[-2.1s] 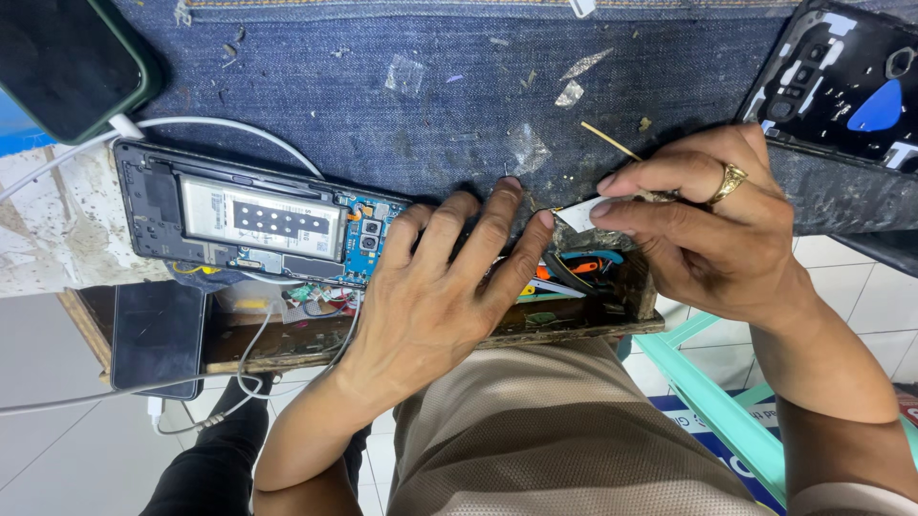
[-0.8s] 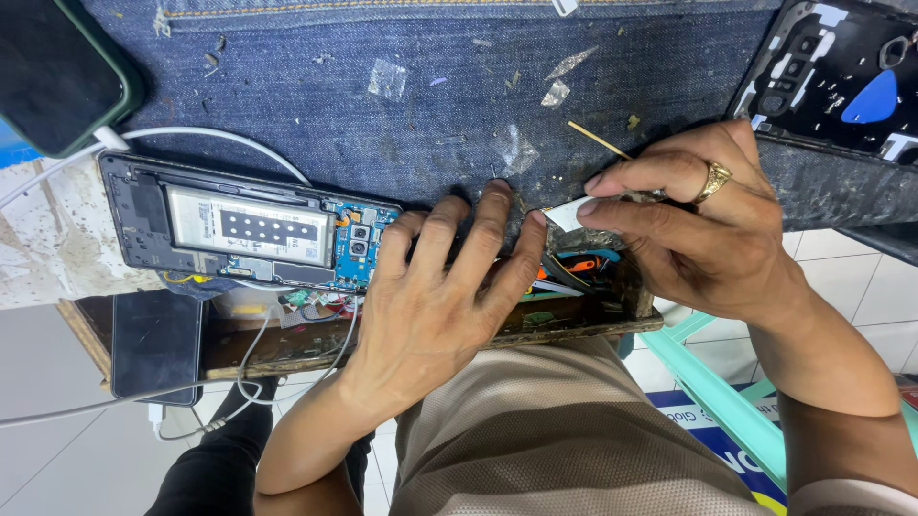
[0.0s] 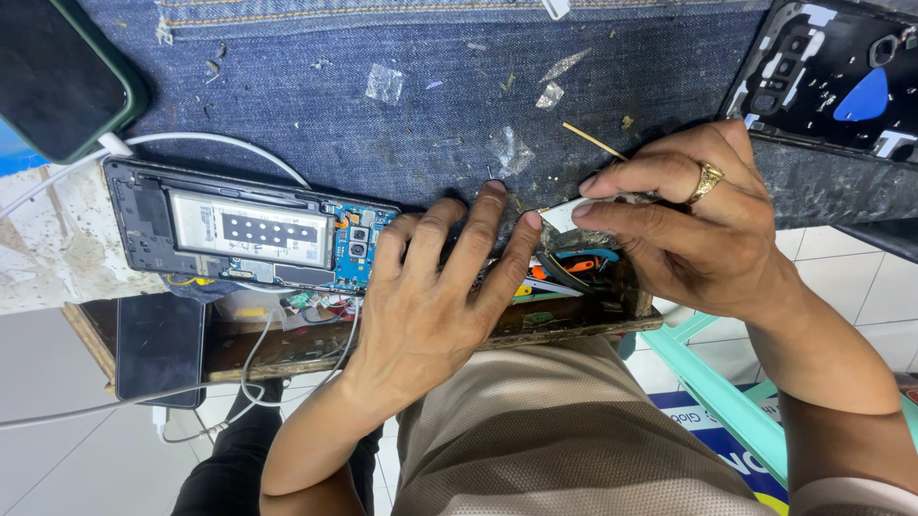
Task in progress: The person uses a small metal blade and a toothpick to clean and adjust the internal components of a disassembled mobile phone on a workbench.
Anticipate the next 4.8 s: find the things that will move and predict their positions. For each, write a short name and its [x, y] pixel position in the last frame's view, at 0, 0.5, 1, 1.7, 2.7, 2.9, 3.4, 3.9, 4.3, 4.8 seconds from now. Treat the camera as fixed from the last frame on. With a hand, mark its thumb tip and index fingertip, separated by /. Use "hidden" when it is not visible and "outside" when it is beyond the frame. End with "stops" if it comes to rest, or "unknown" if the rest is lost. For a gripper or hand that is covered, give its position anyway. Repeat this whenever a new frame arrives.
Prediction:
metal cutter blade: [572, 214] [573, 216] [573, 213] [572, 215] [576, 215] [580, 214] [689, 96] [719, 104] stops
wooden toothpick: [595, 142] [595, 142] [595, 142] [595, 142] [595, 142] [595, 142] [595, 142] [590, 155] [583, 204] [580, 205]
left hand: [498, 274]/[529, 211] [500, 275]/[529, 211] [499, 278]/[527, 215] [496, 279]/[526, 217] [494, 277]/[527, 206] [491, 275]/[526, 206] [476, 279]/[527, 210] [484, 274]/[528, 208] stops
right hand: [602, 218]/[584, 217] [608, 220]/[587, 218] [604, 215]/[587, 216] [605, 217]/[586, 215] [613, 217]/[590, 219] [609, 218]/[594, 217] [663, 162]/[664, 146] [605, 183]/[610, 142] [570, 208]/[591, 189] [565, 206]/[585, 192]

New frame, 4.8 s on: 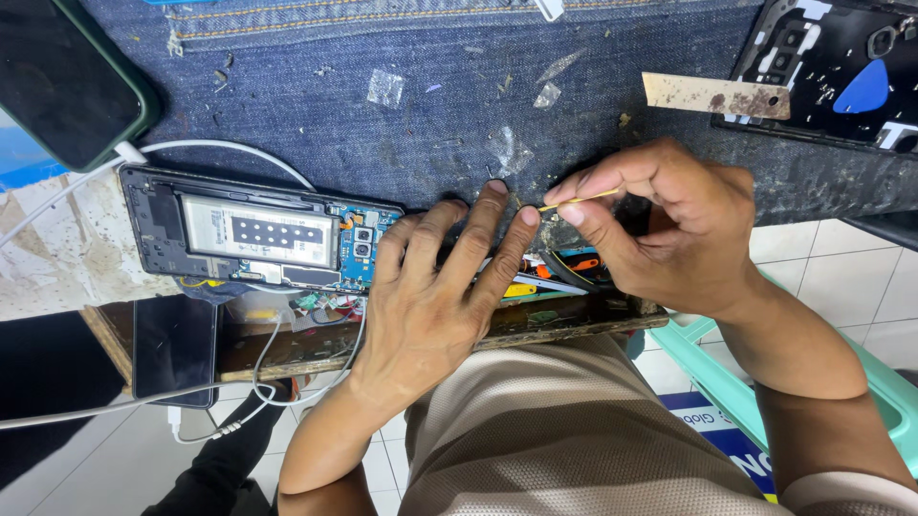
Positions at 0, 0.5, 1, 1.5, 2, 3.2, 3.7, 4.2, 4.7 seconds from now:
right hand: [565, 201]/[585, 187] [568, 201]/[585, 186] [563, 202]/[585, 190] [564, 201]/[584, 190] [561, 200]/[583, 189] [557, 205]/[572, 196] stops

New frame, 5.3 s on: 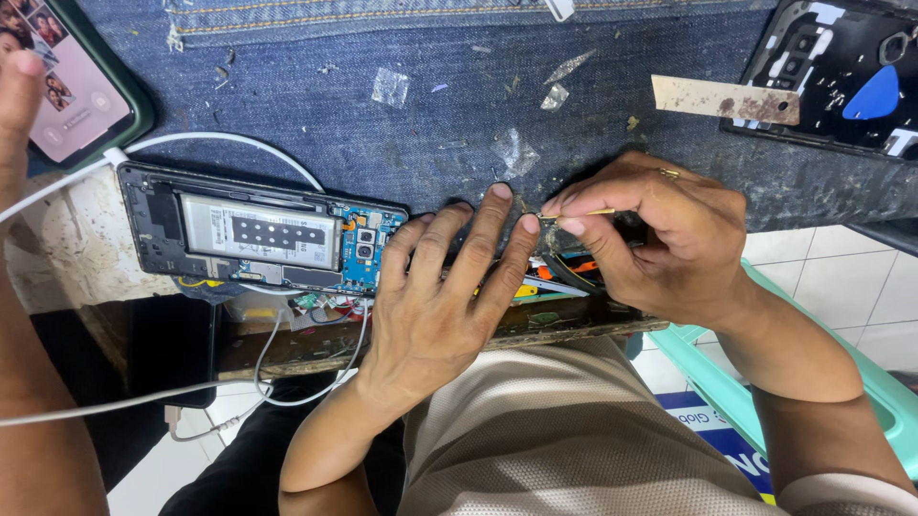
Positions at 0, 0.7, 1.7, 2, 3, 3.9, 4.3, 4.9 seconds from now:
metal cutter blade: [726, 100] [726, 100] [726, 100] [726, 100] [726, 100] [726, 100] [726, 100] [638, 162]
wooden toothpick: [578, 214] [578, 214] [578, 214] [574, 214] [577, 216] [665, 188] [663, 177] [645, 163]
left hand: [503, 270]/[527, 213] [503, 271]/[526, 215] [504, 271]/[525, 216] [504, 269]/[525, 214] [502, 275]/[525, 216] [500, 282]/[527, 232] [496, 286]/[531, 231] [498, 286]/[523, 233]
right hand: [559, 209]/[574, 206] [560, 209]/[575, 205] [557, 209]/[573, 206] [555, 209]/[570, 206] [559, 209]/[575, 208] [641, 196]/[644, 171] [670, 200]/[683, 184] [719, 93]/[721, 93]

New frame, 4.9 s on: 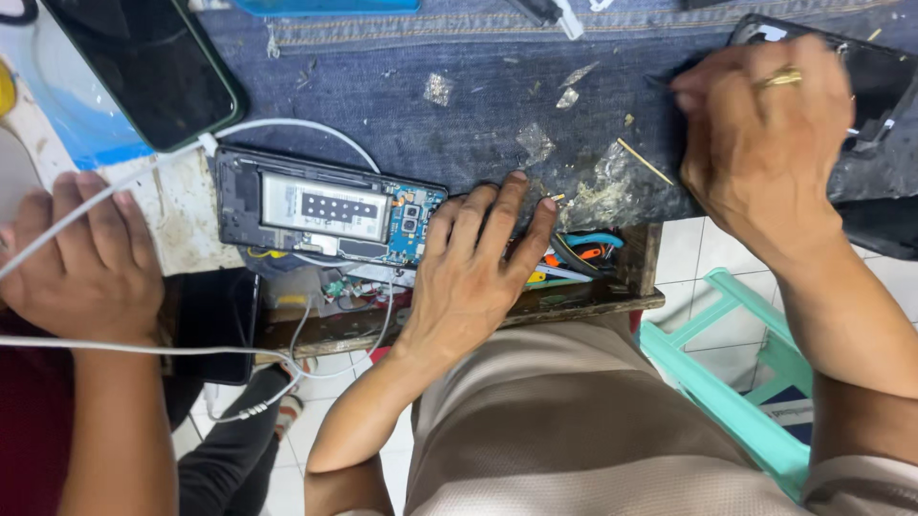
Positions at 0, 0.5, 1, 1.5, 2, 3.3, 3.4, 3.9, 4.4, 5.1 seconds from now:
metal cutter blade: [635, 152] [586, 184] [577, 184] [578, 190] [582, 200] [572, 195] [572, 194] [575, 191] [620, 176] [674, 123]
left hand: [519, 252]/[543, 204] [522, 251]/[547, 200] [525, 250]/[545, 201] [526, 248]/[545, 198] [555, 246]/[551, 196] [560, 245]/[551, 197] [559, 245]/[551, 195] [542, 249]/[550, 194] [538, 249]/[552, 194] [527, 249]/[550, 194]
right hand: [694, 94]/[696, 92] [591, 197]/[589, 166] [582, 196]/[584, 179] [590, 200]/[597, 186] [589, 216]/[594, 203] [577, 222]/[581, 202] [578, 222]/[582, 202] [578, 215]/[583, 198] [623, 196]/[630, 182] [648, 159]/[664, 154]

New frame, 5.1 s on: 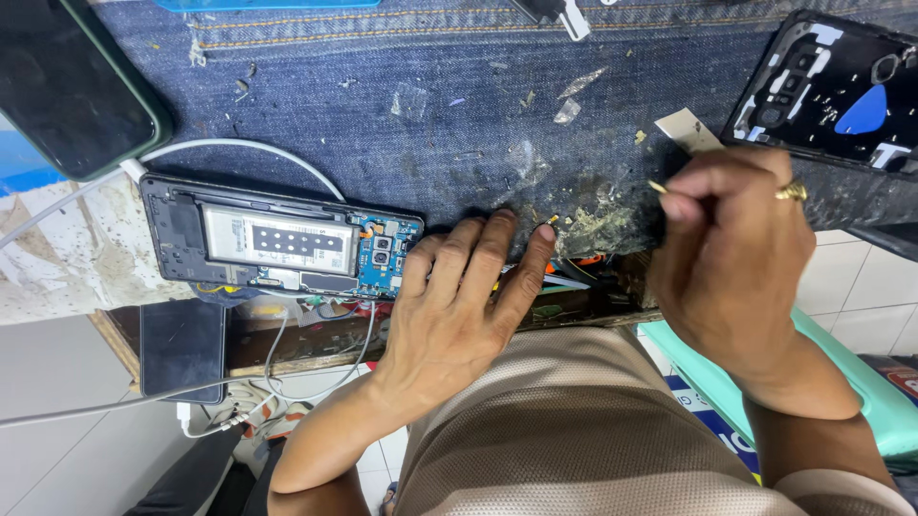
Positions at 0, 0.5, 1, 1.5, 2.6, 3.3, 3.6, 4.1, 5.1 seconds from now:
wooden toothpick: [661, 189] [607, 235] [598, 231] [597, 231] [626, 224] [591, 231] stops
left hand: [514, 286]/[543, 225] [516, 289]/[541, 226] [513, 285]/[539, 223] [515, 286]/[540, 221] [510, 293]/[551, 232] [493, 291]/[545, 238] [495, 290]/[546, 235] [495, 285]/[548, 233] [501, 285]/[548, 234]
right hand: [663, 183]/[684, 181] [586, 229]/[596, 223] [574, 222]/[587, 220] [576, 219]/[585, 218] [607, 210]/[617, 205] [570, 218]/[578, 216] stops

